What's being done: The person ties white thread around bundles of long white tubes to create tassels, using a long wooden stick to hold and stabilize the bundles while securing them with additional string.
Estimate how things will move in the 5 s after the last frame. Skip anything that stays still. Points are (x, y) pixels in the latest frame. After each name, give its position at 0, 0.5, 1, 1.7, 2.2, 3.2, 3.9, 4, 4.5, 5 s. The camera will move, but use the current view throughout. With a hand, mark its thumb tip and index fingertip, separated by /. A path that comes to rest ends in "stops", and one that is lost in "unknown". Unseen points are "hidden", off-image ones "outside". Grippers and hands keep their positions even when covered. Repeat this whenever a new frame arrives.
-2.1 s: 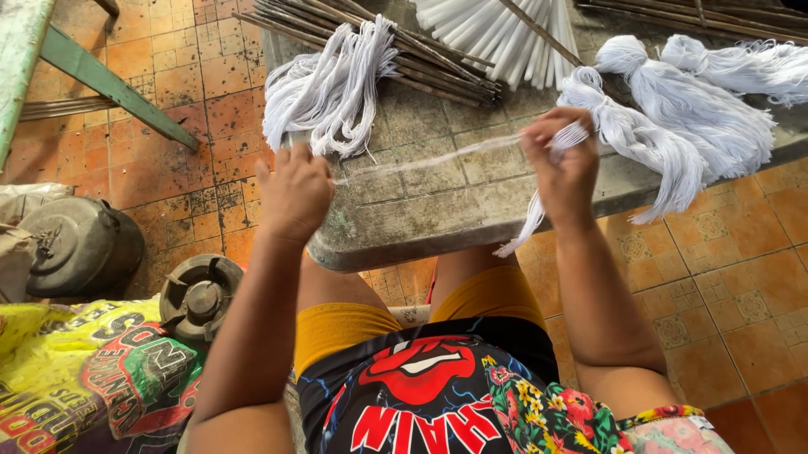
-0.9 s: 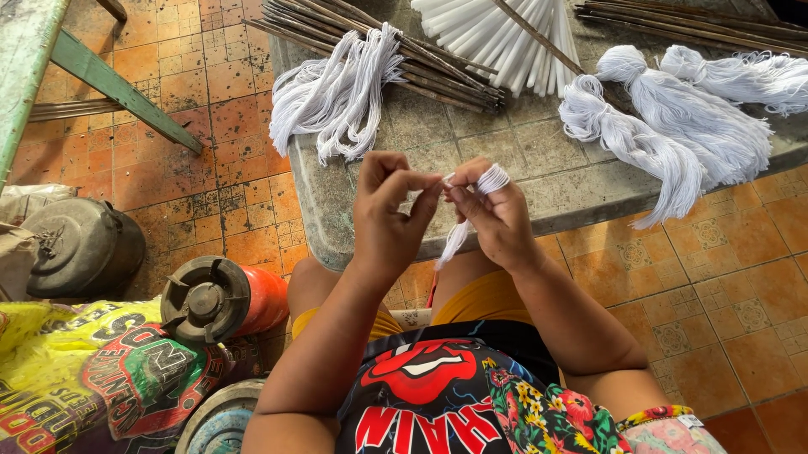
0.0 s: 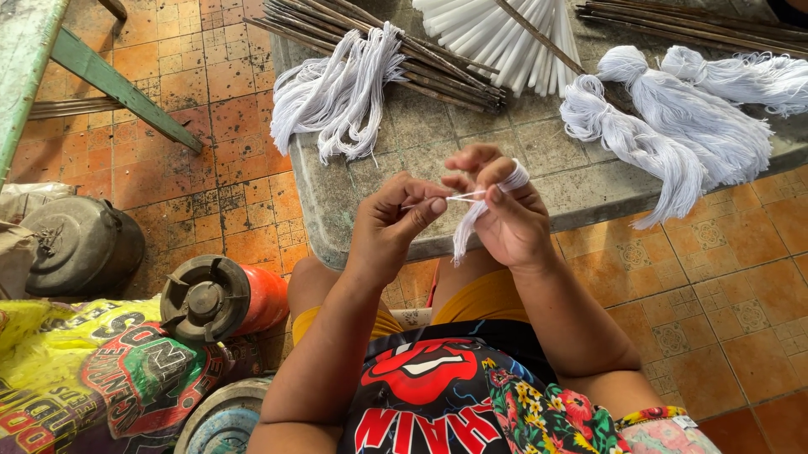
small bundle of white threads: (477, 212) (456, 231) (458, 225) (441, 221) (497, 177) (449, 134) (521, 193) (521, 195) (514, 197) (514, 198)
long wooden stick: (538, 35) (538, 35) (538, 35) (538, 35) (538, 35) (416, 128) (360, 223) (361, 221) (360, 226) (348, 225)
left hand: (443, 198)/(444, 192) (452, 207)/(459, 200) (445, 216)/(442, 213) (441, 206)/(447, 203) (444, 214)/(449, 206) (430, 179)/(402, 129) (342, 246)/(347, 216) (343, 244)/(348, 215) (343, 243)/(349, 214) (328, 244)/(334, 214)
right hand: (490, 190)/(485, 200) (437, 267)/(442, 256) (442, 252)/(457, 249) (440, 230)/(451, 233) (572, 96)/(558, 114) (456, 134)/(451, 137) (523, 159)/(517, 124) (522, 165)/(514, 124) stops

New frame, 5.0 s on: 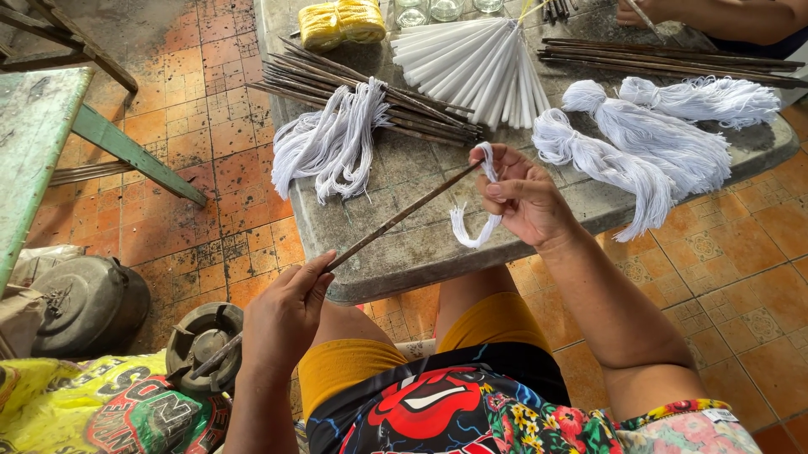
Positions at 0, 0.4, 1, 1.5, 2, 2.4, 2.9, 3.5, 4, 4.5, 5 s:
small bundle of white threads: (492, 222) (457, 227) (358, 183) (408, 241) (402, 238) (404, 238) (405, 240) (422, 233) (396, 251) (413, 256) (412, 253)
long wooden stick: (343, 257) (381, 252) (376, 199) (300, 176) (416, 147) (415, 158) (436, 158) (423, 161) (378, 169) (392, 165) (391, 166)
left hand: (327, 279)/(332, 251) (359, 275)/(367, 246) (348, 212)/(347, 178) (412, 228)/(417, 188) (391, 231)/(395, 233) (387, 230)/(396, 232) (408, 241)/(404, 230) (415, 242)/(411, 228) (379, 222)/(386, 226) (384, 231)/(396, 235) (396, 233)/(397, 237)
right hand: (491, 191)/(480, 156) (455, 232)/(436, 206) (405, 264)/(386, 231) (416, 245)/(406, 239) (424, 225)/(418, 223) (425, 239)/(424, 232) (432, 228)/(425, 213) (426, 232)/(423, 223) (409, 243)/(414, 246) (422, 237)/(416, 237) (420, 236)/(418, 236)

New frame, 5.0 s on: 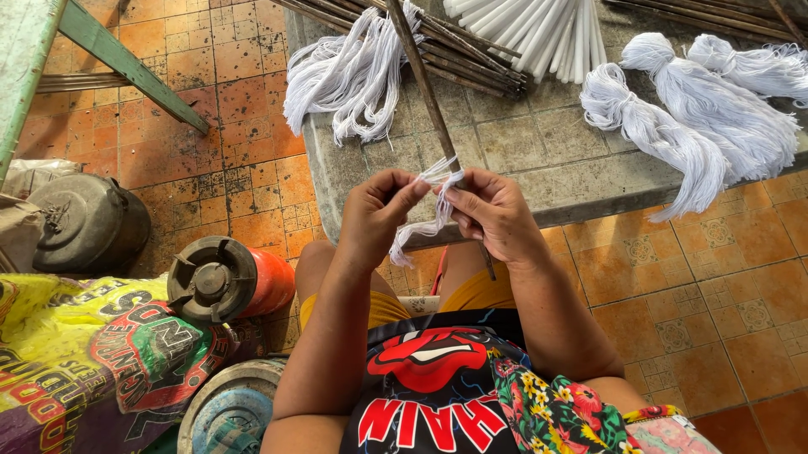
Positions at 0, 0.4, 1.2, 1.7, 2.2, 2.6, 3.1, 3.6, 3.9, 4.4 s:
small bundle of white threads: (437, 208) (435, 202) (430, 197) (427, 186) (431, 190) (432, 189) (428, 172) (415, 171) (421, 176) (411, 173)
long wooden stick: (431, 103) (444, 104) (448, 105) (441, 107) (454, 107) (462, 107) (459, 107) (459, 106) (463, 106) (453, 107)
left hand: (423, 183)/(422, 188) (437, 197)/(431, 195) (437, 198)/(428, 178) (420, 184)/(418, 182) (436, 197)/(431, 197) (450, 203)/(445, 200) (424, 179)/(425, 183) (417, 175)/(420, 180) (435, 191)/(429, 192) (412, 175)/(411, 178)

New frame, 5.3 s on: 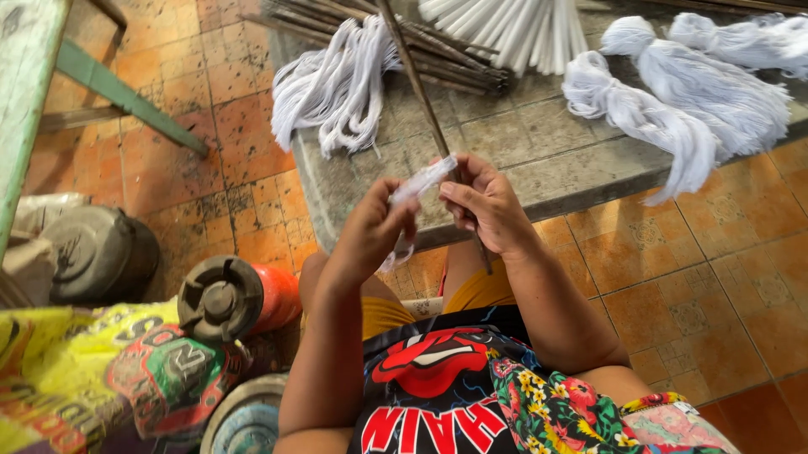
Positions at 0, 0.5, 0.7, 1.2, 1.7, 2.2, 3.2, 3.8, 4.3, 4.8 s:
small bundle of white threads: (410, 188) (388, 136) (395, 142) (389, 141) stops
long wooden stick: (423, 101) (401, 69) (414, 77) stops
large knotted hank of white thread: (644, 116) (644, 116) (644, 116) (591, 145) (575, 147) (574, 147) (633, 126) stops
thin white string: hidden hidden hidden hidden hidden (477, 161) (416, 175) (114, 151) (475, 228) (450, 144)
left hand: (415, 206)/(415, 197) (339, 181)/(343, 185) (336, 181)/(326, 161) (408, 175)/(410, 164) (488, 168)/(490, 160) (478, 160)/(479, 161) (405, 165)/(408, 173) (132, 145)/(152, 148) (498, 187)/(506, 166) (380, 168)/(381, 173)
right hand: (443, 184)/(440, 172) (458, 98)/(450, 86) (497, 68)/(509, 33) (542, 152)/(542, 127) (522, 155)/(520, 132) (525, 154)/(519, 133) (425, 179)/(423, 179) (585, 160)/(575, 164) (486, 182)/(482, 187) (546, 108)/(540, 107)

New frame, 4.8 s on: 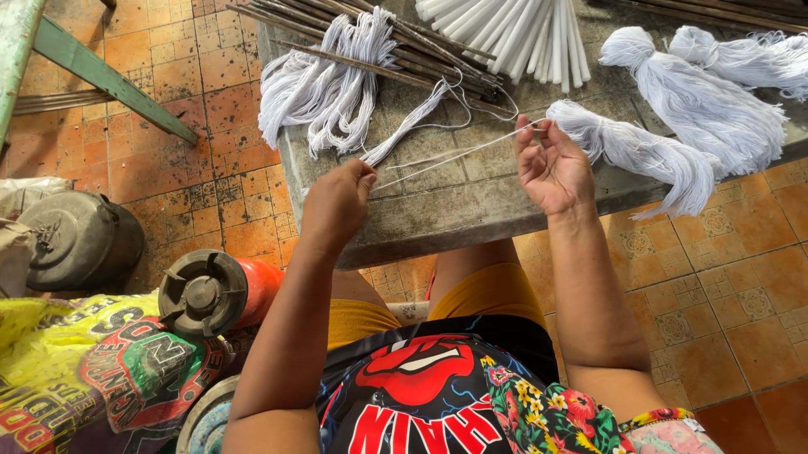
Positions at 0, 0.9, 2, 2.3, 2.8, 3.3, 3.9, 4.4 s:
thin white string: (448, 156) (429, 169) (460, 200) (484, 232) (461, 193) (470, 195) (564, 162) (562, 191)
left hand: (375, 178)/(376, 182) (351, 192)/(349, 199) (465, 204)/(461, 196) (464, 228)/(472, 228) (451, 200)/(454, 196) (459, 199)/(457, 192) (445, 171)/(443, 171) (454, 180)/(452, 175)
right hand: (548, 125)/(542, 123) (536, 138)/(526, 140) (464, 198)/(463, 194) (460, 203)/(439, 214) (466, 187)/(463, 187) (492, 187)/(483, 192) (665, 148)/(667, 120) (464, 193)/(468, 131)

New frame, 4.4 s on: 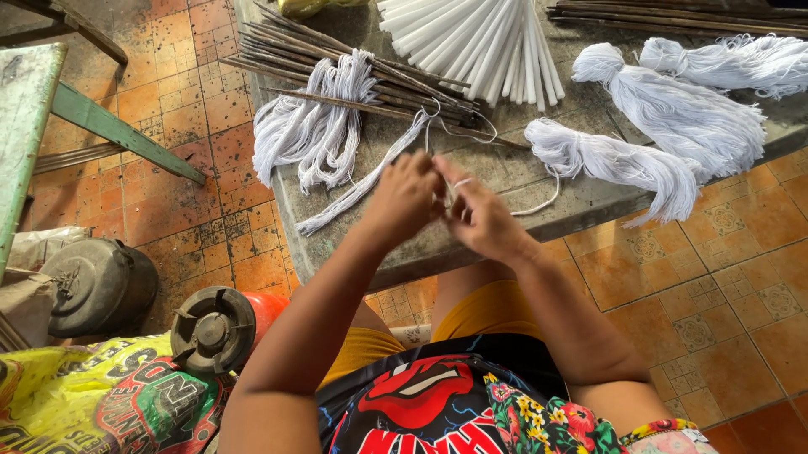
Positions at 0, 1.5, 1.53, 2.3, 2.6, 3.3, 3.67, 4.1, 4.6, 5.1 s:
thin white string: (537, 207) (489, 210) (488, 211) (481, 220) (494, 199) (461, 229) (471, 258) (464, 243) (479, 245) (471, 263)
left hand: (437, 204)/(434, 199) (365, 208)/(361, 213) (359, 206)/(356, 211) (359, 246)/(353, 242) (367, 247)/(356, 235) (439, 233)/(437, 220) (450, 250)/(450, 247) (425, 229)/(430, 224) (440, 235)/(438, 230) (473, 232)/(478, 228)
right hand: (444, 216)/(440, 158) (520, 176)/(524, 186) (524, 175)/(528, 185) (523, 175)/(528, 181) (562, 172)/(561, 173) (442, 219)/(441, 220) (442, 234)/(444, 241) (443, 228)/(442, 230) (453, 236)/(450, 232) (448, 309)/(458, 307)

